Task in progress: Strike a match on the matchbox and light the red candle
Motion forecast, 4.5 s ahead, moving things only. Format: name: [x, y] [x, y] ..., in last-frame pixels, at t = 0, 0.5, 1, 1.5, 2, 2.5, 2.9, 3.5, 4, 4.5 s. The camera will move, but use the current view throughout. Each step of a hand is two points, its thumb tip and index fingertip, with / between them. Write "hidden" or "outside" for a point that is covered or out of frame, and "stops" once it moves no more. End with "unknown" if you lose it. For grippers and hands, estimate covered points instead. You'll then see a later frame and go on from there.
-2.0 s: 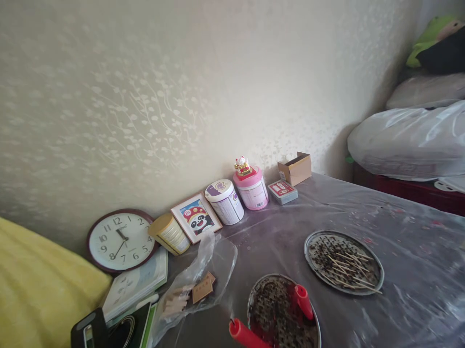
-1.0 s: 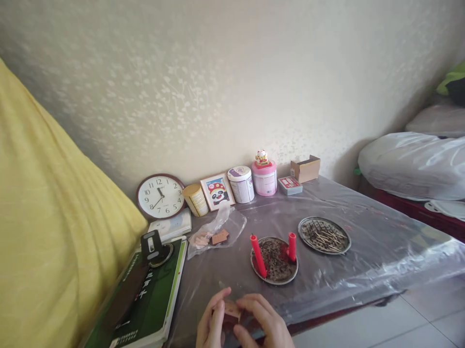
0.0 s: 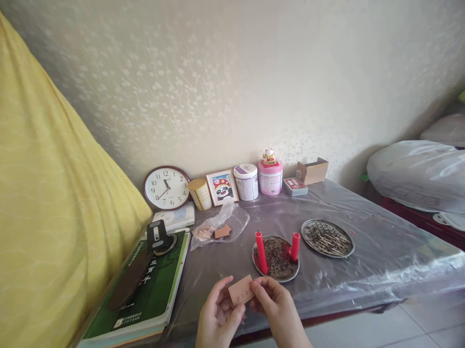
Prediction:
small brown matchbox: [241, 291] [237, 290] [240, 289] [244, 292] [244, 291] [246, 294] [247, 290] [251, 301] [247, 314] [245, 318]
left hand: [241, 300]/[233, 279] [231, 291]/[233, 283] [236, 298]/[227, 278] [238, 301]/[234, 284] [240, 302]/[235, 280] [236, 290]/[237, 300] [227, 285]/[227, 295] [248, 314]/[242, 294] [251, 328]/[253, 304] [256, 333]/[255, 316]
right hand: [251, 280]/[251, 290] [247, 291]/[246, 288] [252, 283]/[251, 274] [251, 292]/[252, 274] [256, 303]/[247, 277] [261, 306]/[247, 287] [264, 301]/[252, 281] [259, 307]/[247, 287] [256, 316]/[248, 323] [258, 320]/[250, 335]

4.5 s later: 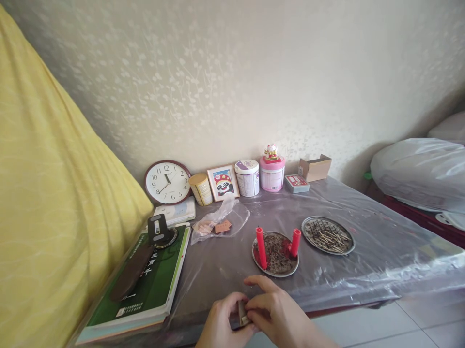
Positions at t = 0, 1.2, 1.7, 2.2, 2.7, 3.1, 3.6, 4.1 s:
small brown matchbox: [244, 311] [258, 315] [247, 307] [231, 292] [244, 297] [250, 297] [251, 302] [251, 301]
wooden matchstick: hidden [259, 284] [261, 276] [257, 287] [253, 301] [258, 299] [259, 304] [260, 304]
left hand: [255, 325]/[253, 309] [253, 332]/[255, 303] [250, 304]/[250, 287] [230, 283]/[227, 268] [242, 292]/[240, 279] [251, 317]/[243, 278] [248, 323]/[245, 285] [248, 323]/[246, 288]
right hand: [257, 314]/[248, 327] [259, 277]/[259, 285] [263, 266]/[261, 275] [253, 273]/[251, 283] [245, 285]/[245, 302] [250, 282]/[248, 297] [250, 286]/[248, 303] [251, 286]/[249, 302]

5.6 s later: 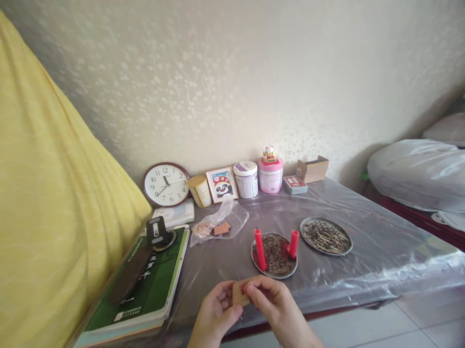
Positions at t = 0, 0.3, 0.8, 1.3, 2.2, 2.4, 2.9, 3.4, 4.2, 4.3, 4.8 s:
small brown matchbox: [241, 294] [238, 291] [231, 284] [234, 286] [234, 287] [235, 287] [236, 288] [235, 287] [203, 272] [199, 271] [192, 270]
wooden matchstick: hidden hidden [256, 285] [253, 282] [248, 284] [248, 283] [250, 283] [248, 284] [251, 273] stops
left hand: [241, 304]/[239, 286] [236, 300]/[239, 287] [222, 291]/[232, 282] [227, 294]/[237, 283] [230, 294]/[239, 283] [231, 294]/[239, 282] [232, 294]/[240, 284] [231, 293]/[238, 282] [196, 281]/[206, 272] [192, 278]/[201, 269] [185, 274]/[193, 264]
right hand: [247, 284]/[244, 302] [251, 283]/[248, 296] [259, 276]/[256, 276] [259, 280]/[257, 282] [254, 285]/[252, 287] [255, 283]/[252, 286] [256, 282]/[253, 281] [256, 285]/[253, 287] [259, 271]/[256, 275] stops

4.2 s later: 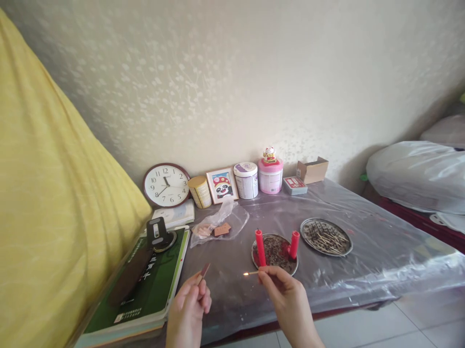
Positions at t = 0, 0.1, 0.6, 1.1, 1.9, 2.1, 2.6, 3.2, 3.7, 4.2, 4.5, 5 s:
small brown matchbox: [203, 274] [200, 272] [193, 271] [193, 272] [203, 271] [203, 270] [206, 270] [233, 284] [237, 289] stops
wooden matchstick: [252, 274] [253, 272] [255, 273] [254, 276] [254, 277] [257, 276] [329, 240] hidden hidden hidden hidden hidden
left hand: [197, 282]/[206, 273] [193, 279]/[202, 270] [185, 275]/[193, 265] [186, 275]/[194, 264] [200, 279]/[204, 270] [197, 279]/[203, 272] [199, 279]/[204, 272] [238, 295]/[225, 273] [240, 294]/[235, 279] [237, 295]/[230, 277] [234, 289]/[226, 280] [233, 286]/[234, 293]
right hand: [260, 272]/[257, 276] [261, 271]/[259, 275] [262, 269]/[260, 276] [262, 271]/[259, 278] [261, 271]/[259, 280] [264, 268]/[262, 278] [332, 243]/[329, 245] [270, 273]/[269, 293] [246, 297]/[235, 288] [246, 287]/[246, 274] [245, 299]/[243, 277] [249, 302]/[234, 286]

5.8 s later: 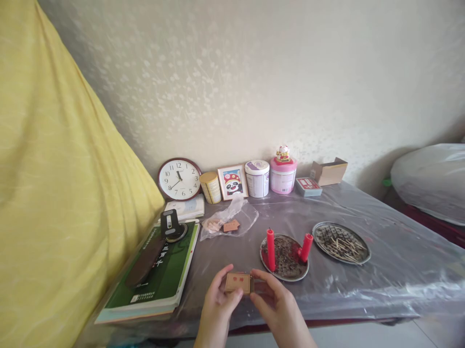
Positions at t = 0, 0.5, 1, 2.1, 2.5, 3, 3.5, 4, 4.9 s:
small brown matchbox: [239, 283] [230, 285] [236, 292] [237, 291] [250, 296] [257, 299] [239, 285] [242, 281] [245, 283]
wooden matchstick: hidden hidden hidden [254, 279] [251, 284] [256, 276] [264, 269] [262, 269] [258, 280]
left hand: [238, 286]/[232, 267] [232, 279]/[229, 273] [243, 285]/[237, 278] [241, 287]/[240, 278] [255, 300]/[251, 286] [245, 289]/[268, 297] [233, 282]/[245, 280] [233, 282]/[240, 277] [242, 289]/[245, 278]
right hand: [254, 293]/[250, 273] [258, 297]/[250, 275] [262, 296]/[251, 297] [261, 282]/[258, 290] [263, 285]/[259, 290] [268, 283]/[264, 286] [273, 276]/[271, 279] [269, 274]/[266, 272] [267, 282]/[262, 283]

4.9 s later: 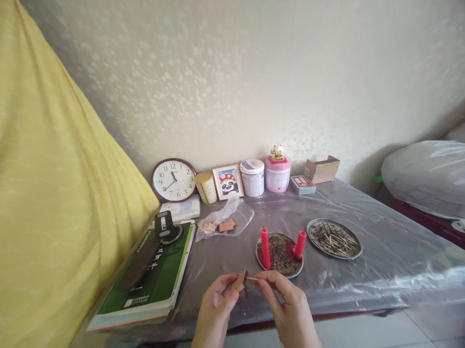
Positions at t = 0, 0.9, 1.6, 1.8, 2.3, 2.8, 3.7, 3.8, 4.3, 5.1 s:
small brown matchbox: [240, 282] [241, 286] [209, 266] stops
wooden matchstick: [253, 278] [252, 283] [263, 271] [262, 272] [261, 273] [260, 274] [259, 275] stops
left hand: [237, 288]/[240, 277] [242, 301]/[237, 286] [204, 270]/[208, 265] stops
right hand: [261, 280]/[256, 282] [261, 287]/[253, 287] [271, 266]/[268, 277] [269, 267]/[267, 278] [268, 267]/[268, 280] [267, 267]/[266, 277] [267, 269]/[265, 277] [266, 269]/[265, 277] [266, 270]/[264, 278] [264, 275]/[261, 282]

